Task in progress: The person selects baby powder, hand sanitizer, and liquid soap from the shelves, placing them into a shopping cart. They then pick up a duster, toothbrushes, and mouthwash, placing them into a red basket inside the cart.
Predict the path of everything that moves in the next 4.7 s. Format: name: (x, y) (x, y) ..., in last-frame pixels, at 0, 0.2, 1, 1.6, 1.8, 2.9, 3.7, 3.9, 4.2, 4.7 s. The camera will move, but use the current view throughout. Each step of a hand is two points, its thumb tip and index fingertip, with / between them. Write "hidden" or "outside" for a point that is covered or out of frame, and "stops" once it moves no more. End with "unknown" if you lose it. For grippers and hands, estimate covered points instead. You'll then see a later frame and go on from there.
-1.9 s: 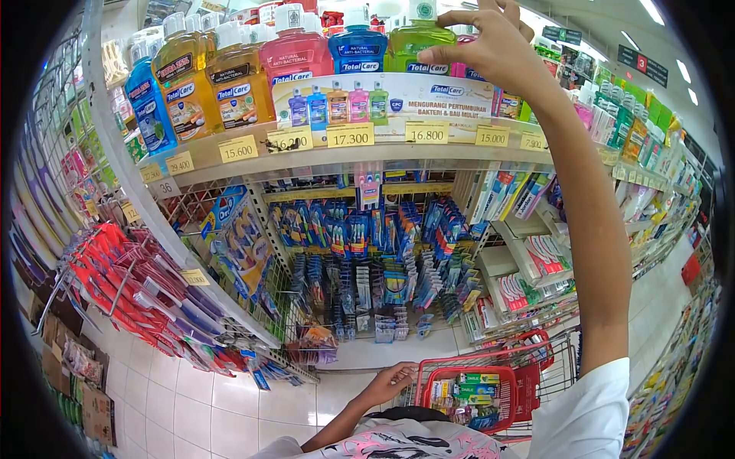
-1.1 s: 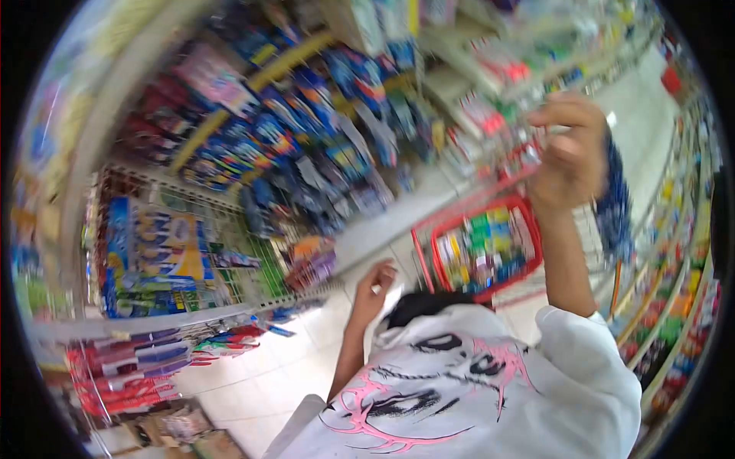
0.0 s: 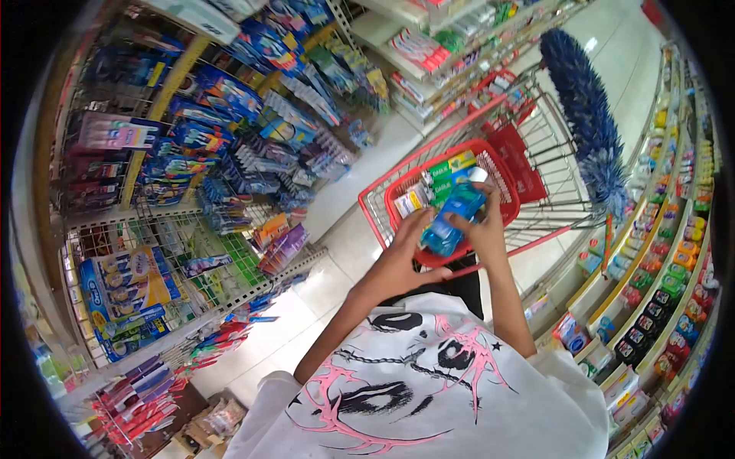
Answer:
large blue mouthwash bottle: (455, 216) (389, 211) hidden hidden hidden hidden hidden hidden hidden hidden
left hand: (442, 269)/(429, 214) (381, 271)/(361, 210) (210, 322)/(213, 254) (249, 298)/(249, 263) (247, 297)/(246, 264) (309, 254)/(316, 238) (450, 218)/(447, 207) (458, 215)/(454, 199) (476, 209)/(470, 189) (412, 214)/(410, 198)
right hand: (452, 216)/(475, 186) (428, 221)/(461, 149) unknown

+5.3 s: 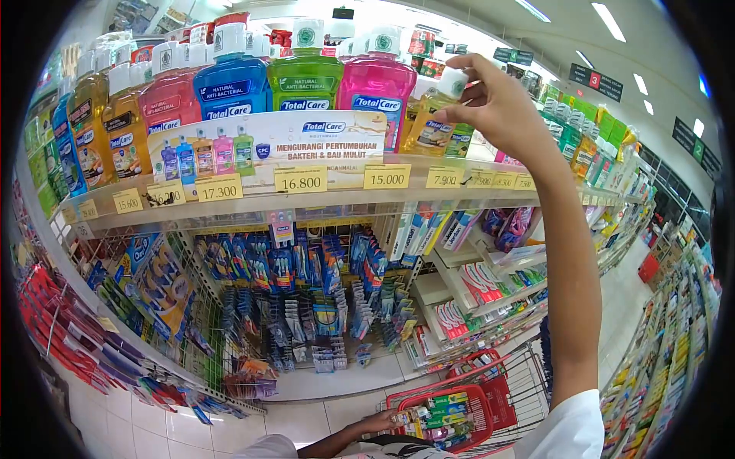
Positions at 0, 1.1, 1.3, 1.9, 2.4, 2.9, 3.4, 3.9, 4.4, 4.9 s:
small amber mouthwash bottle: (407, 417) (431, 364) (443, 360) (479, 112) (450, 135) stops
small pink mouthwash bottle: hidden hidden hidden hidden hidden hidden (446, 425) (438, 429) (585, 304) (585, 158)
left hand: (402, 423)/(404, 412) (431, 379)/(432, 366) (440, 378)/(441, 357) (426, 397)/(429, 377) (412, 399)/(415, 386) (410, 406)/(414, 393) (385, 443)/(377, 432) (444, 434)/(432, 428) (488, 396)/(489, 384) (438, 429)/(437, 423)
right hand: (445, 115)/(452, 69) (479, 323)/(496, 297) (463, 350)/(469, 327) (510, 89)/(512, 64) (468, 113)/(470, 90) (496, 129)/(504, 107) (453, 413)/(462, 402) (444, 427)/(452, 420) (580, 312)/(591, 283) (580, 125)/(584, 108)

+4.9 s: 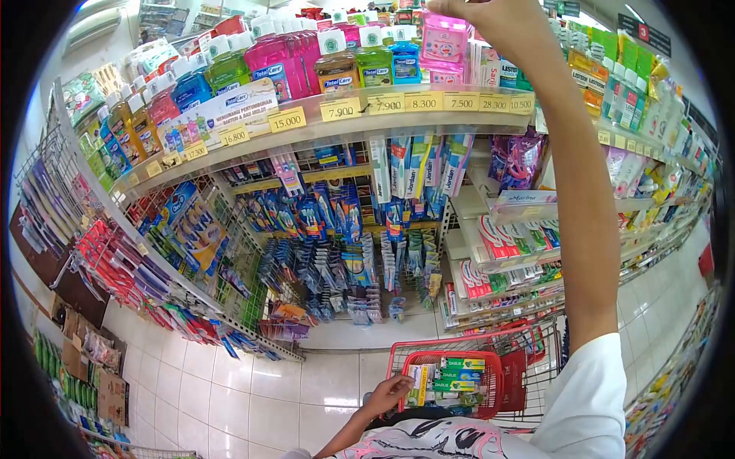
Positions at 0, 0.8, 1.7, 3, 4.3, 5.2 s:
small pink mouthwash bottle: (444, 38) (452, 51) (454, 63) (453, 70) stops
left hand: (411, 388)/(414, 381) (406, 390)/(408, 384) (410, 383)/(413, 377) (371, 360)/(374, 356) (371, 372)/(370, 369) (384, 385)/(384, 381)
right hand: (444, 7)/outside (449, 20)/(469, 11) (443, 38)/(462, 25) (426, 75)/(447, 70) (436, 38)/(448, 28) (470, 374)/(478, 362)

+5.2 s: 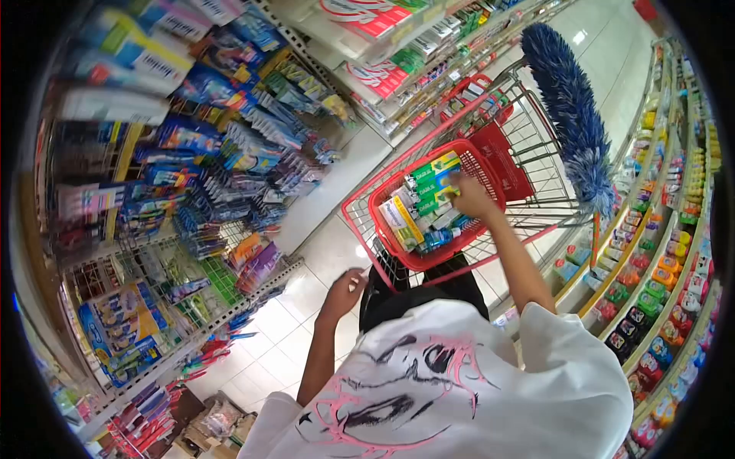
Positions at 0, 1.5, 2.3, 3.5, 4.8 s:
left hand: (365, 274)/(363, 267) (357, 288)/(331, 256) (363, 296)/(348, 268) (350, 290)/(341, 271) unknown

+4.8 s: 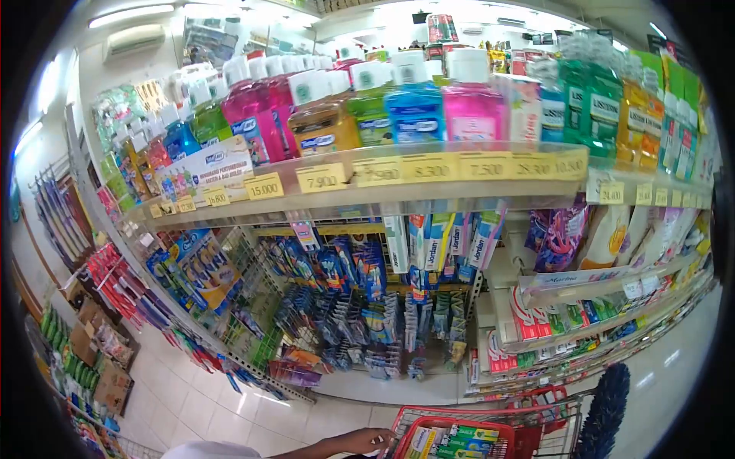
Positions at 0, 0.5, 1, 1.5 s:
small blue mouthwash bottle: hidden (435, 412) outside (439, 54)

